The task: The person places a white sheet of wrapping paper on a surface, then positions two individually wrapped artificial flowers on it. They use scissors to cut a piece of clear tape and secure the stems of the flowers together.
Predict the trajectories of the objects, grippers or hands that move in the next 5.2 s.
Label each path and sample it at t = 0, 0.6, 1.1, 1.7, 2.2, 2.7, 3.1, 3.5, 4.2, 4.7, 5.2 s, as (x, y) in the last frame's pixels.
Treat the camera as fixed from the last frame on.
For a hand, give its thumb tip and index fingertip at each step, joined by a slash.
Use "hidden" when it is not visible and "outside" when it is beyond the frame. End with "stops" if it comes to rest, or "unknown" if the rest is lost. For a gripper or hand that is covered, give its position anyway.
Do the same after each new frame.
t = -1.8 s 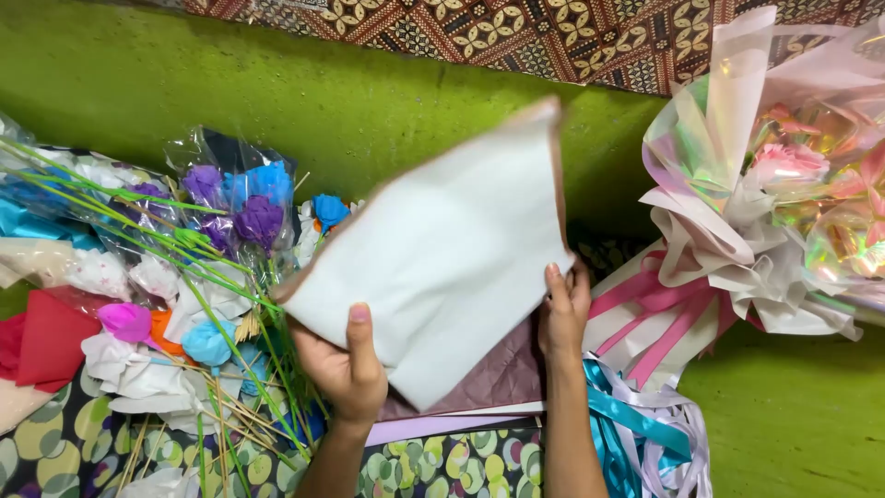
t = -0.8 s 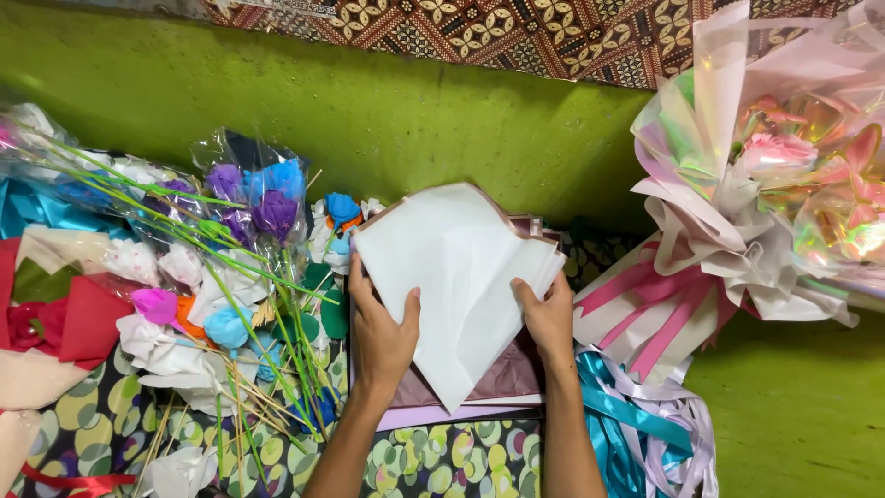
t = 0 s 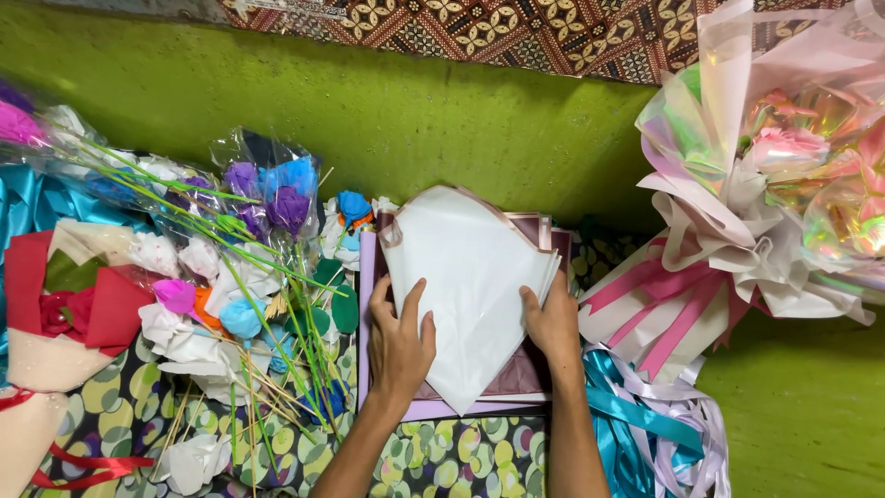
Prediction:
white wrapping paper sheet: (466, 290) (456, 292) (458, 291) (458, 295) (458, 295) (458, 295) (456, 291) (445, 288) stops
left hand: (426, 315)/(421, 284) (423, 320)/(414, 293) (461, 300)/(428, 264) (436, 290)/(415, 257) unknown
right hand: (528, 289)/(544, 273) (498, 294)/(516, 252) (464, 293)/(488, 263) (475, 284)/(496, 260) (498, 273)/(529, 255) (496, 274)/(531, 256) (498, 277)/(544, 254) (516, 278)/(540, 253) (500, 279)/(511, 261) (507, 276)/(514, 262) (530, 278)/(561, 250)

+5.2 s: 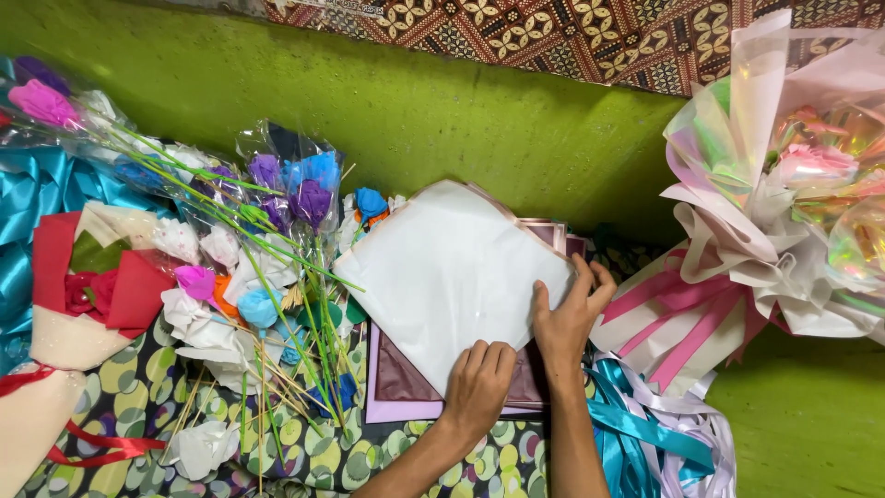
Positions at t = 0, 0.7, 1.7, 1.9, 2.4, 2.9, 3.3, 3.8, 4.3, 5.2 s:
white wrapping paper sheet: (454, 285) (445, 286) (447, 294) (454, 294) (448, 299) (446, 313) stops
pink wrapped flower: (54, 109) (54, 109) (54, 109) (54, 109) (54, 109) (51, 113) (57, 114) (233, 92) (457, 225) (446, 259)
purple wrapped flower: (44, 76) (44, 76) (44, 76) (44, 76) (44, 76) (36, 78) (37, 78) (215, 43) (452, 185) (441, 231)
white wrapped flower: (97, 109) (97, 109) (97, 109) (97, 109) (97, 109) (93, 113) (99, 112) (281, 180) (422, 233) (415, 251)
blue wrapped flower: (138, 173) (138, 173) (138, 173) (138, 173) (138, 173) (133, 173) (128, 163) (287, 165) (465, 273) (460, 292)
left hand: (497, 355)/(506, 359) (501, 340)/(497, 331) (511, 355)/(510, 352) (467, 337)/(465, 329) (452, 334)/(451, 329) (448, 334)/(447, 330) (443, 336)/(445, 330) (443, 331)/(445, 329) (432, 328)/(432, 320) (447, 341)/(447, 336)
right hand: (543, 283)/(575, 257) (552, 281)/(572, 258) (538, 276)/(570, 270) (552, 283)/(579, 269) (505, 280)/(513, 264) (248, 253)/(259, 219) (254, 214)/(253, 210) (405, 262)/(403, 243) (528, 363)/(530, 350) (498, 387)/(507, 375)

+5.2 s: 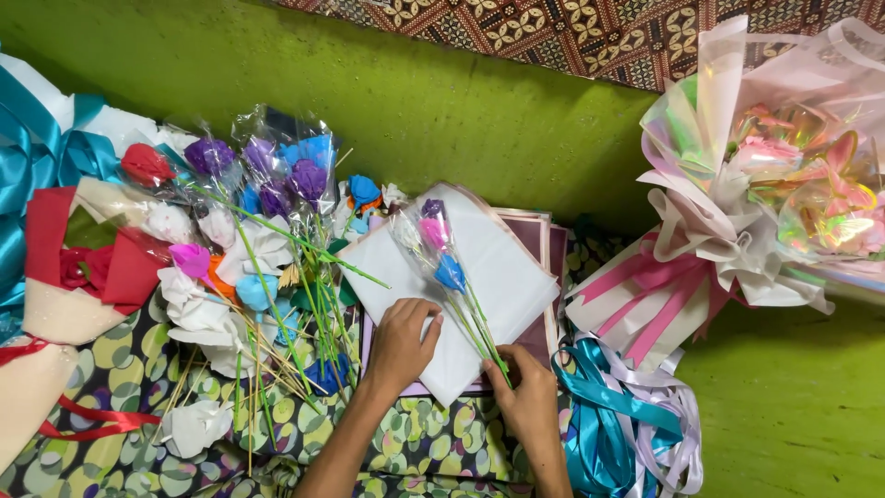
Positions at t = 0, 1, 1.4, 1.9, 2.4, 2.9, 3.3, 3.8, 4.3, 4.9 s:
pink wrapped flower: (438, 242) (437, 242) (432, 245) (440, 248) (439, 249) (438, 251) (438, 251) (443, 259) (464, 255) (445, 271)
purple wrapped flower: (436, 212) (447, 219) (446, 221) (447, 219) (439, 210) (439, 210) (439, 210) (447, 227) (481, 228) (466, 249)
white wrapped flower: (408, 235) (412, 236) (406, 231) (419, 232) (418, 234) (417, 237) (417, 237) (417, 237) (445, 234) (417, 255)
blue wrapped flower: (451, 274) (443, 273) (451, 271) (459, 269) (256, 155) (154, 130) stops
left hand: (439, 318)/(439, 315) (462, 320)/(444, 317) (458, 315)/(445, 313) (456, 319)/(454, 311) (429, 333)/(435, 330) (422, 336)/(423, 337) (427, 336)/(434, 330) (427, 337)/(433, 332) (442, 335)/(439, 324) (452, 343)/(452, 334)
right hand: (487, 362)/(495, 351) (460, 370)/(476, 365) (465, 365)/(478, 358) (489, 356)/(494, 358) (365, 217)/(373, 216) (285, 185)/(283, 168) (483, 250)/(480, 252) (447, 312)/(460, 312) (455, 307)/(466, 310) (457, 334)/(454, 321)

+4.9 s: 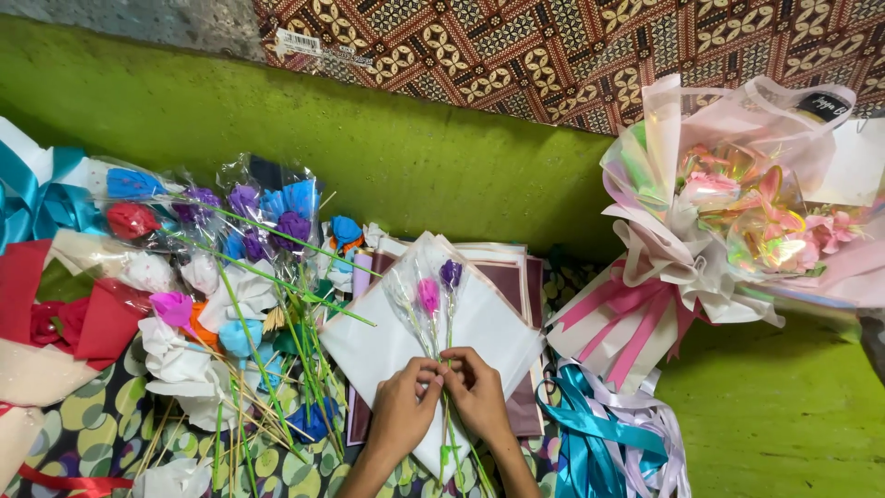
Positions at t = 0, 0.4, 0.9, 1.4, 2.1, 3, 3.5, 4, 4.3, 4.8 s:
pink wrapped flower: (430, 307) (436, 310) (444, 314) (433, 295) (433, 286) (434, 277) (430, 288) stops
purple wrapped flower: (451, 285) (457, 291) (474, 291) (456, 278) (453, 271) (456, 264) (455, 274) stops
white wrapped flower: (402, 293) (415, 288) (395, 269) (406, 270) (410, 266) (414, 259) (413, 259) (408, 264) stops
left hand: (440, 378)/(440, 370) (450, 377)/(444, 362) (421, 363)/(419, 338) (424, 365)/(412, 327) (422, 373)/(418, 341) (423, 361)/(426, 335) (419, 359)/(425, 349) (416, 360)/(422, 359) (404, 360)/(409, 358) (404, 363)/(411, 357)
right hand: (445, 369)/(441, 357) (451, 377)/(448, 356) (448, 373)/(450, 360) (440, 372)/(446, 334) (439, 378)/(441, 380) (441, 363)/(443, 358) (445, 362)/(449, 357) (549, 362)/(546, 353) (540, 375)/(537, 359) (553, 400)/(549, 379)

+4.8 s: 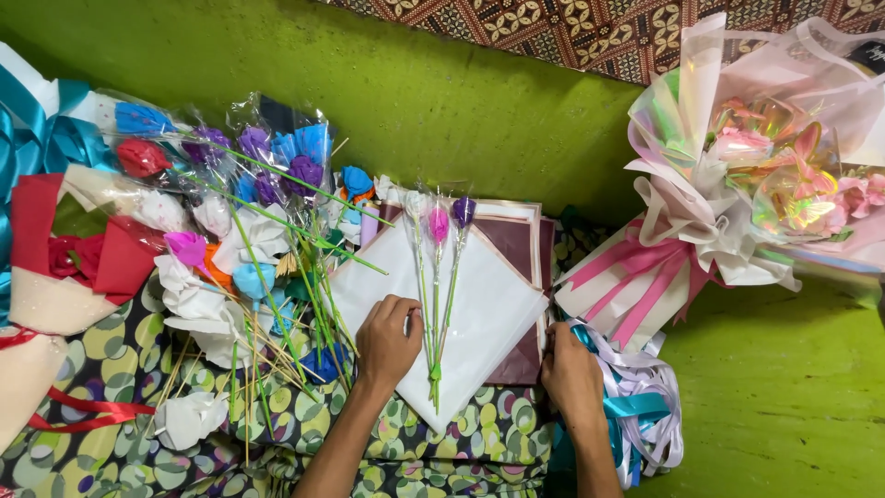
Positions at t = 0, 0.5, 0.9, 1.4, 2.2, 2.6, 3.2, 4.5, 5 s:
black-handled scissors: hidden (570, 324) (590, 311) (553, 312) (438, 310) stops
left hand: (413, 314)/(419, 308) (413, 313)/(418, 308) (414, 315)/(419, 311) (428, 311)/(432, 309) (430, 333)/(427, 336) stops
right hand: (556, 356)/(554, 336) (566, 355)/(567, 355) (612, 324)/(603, 328) (581, 354)/(586, 350) (491, 312)/(507, 281) (483, 262)/(486, 236) (518, 226)/(533, 215) (500, 221)/(509, 216) (512, 198)/(517, 211)

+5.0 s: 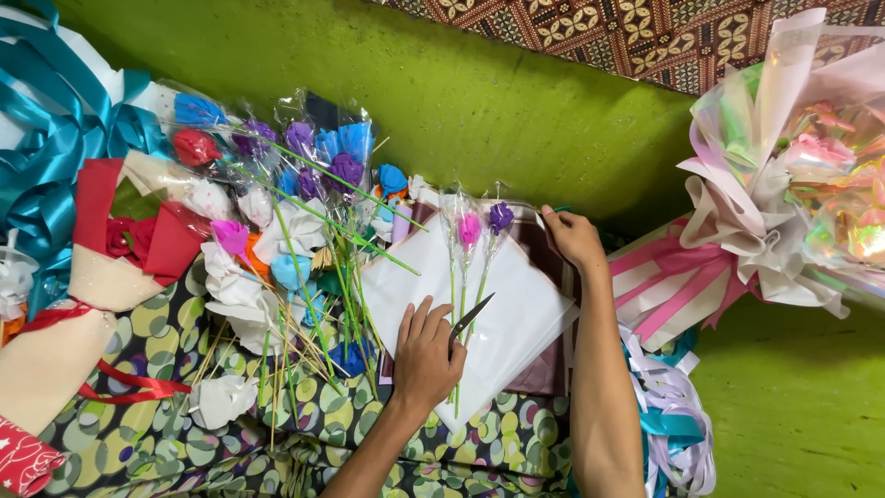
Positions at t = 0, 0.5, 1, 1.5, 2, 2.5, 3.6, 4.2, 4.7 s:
black-handled scissors: (465, 321) (465, 321) (464, 321) (465, 322) (464, 320) (463, 321) (489, 323) (499, 325) (499, 325)
roll of tape: hidden hidden hidden hidden hidden (604, 188) (550, 352) (530, 342) (515, 364)
left hand: (455, 339)/(451, 337) (454, 339)/(450, 338) (453, 340)/(450, 338) (455, 340)/(450, 339) (455, 340)/(450, 338) (453, 340)/(451, 336) (484, 337)/(479, 331) (520, 350)/(532, 368) (504, 369)/(521, 386)
right hand: (546, 206)/(549, 219) (551, 207)/(554, 219) (533, 226)/(531, 223) (514, 226)/(514, 237) (536, 242)/(536, 232) (612, 203)/(629, 192) (566, 324)/(551, 311) (552, 326)/(543, 312) (533, 319)/(526, 358)

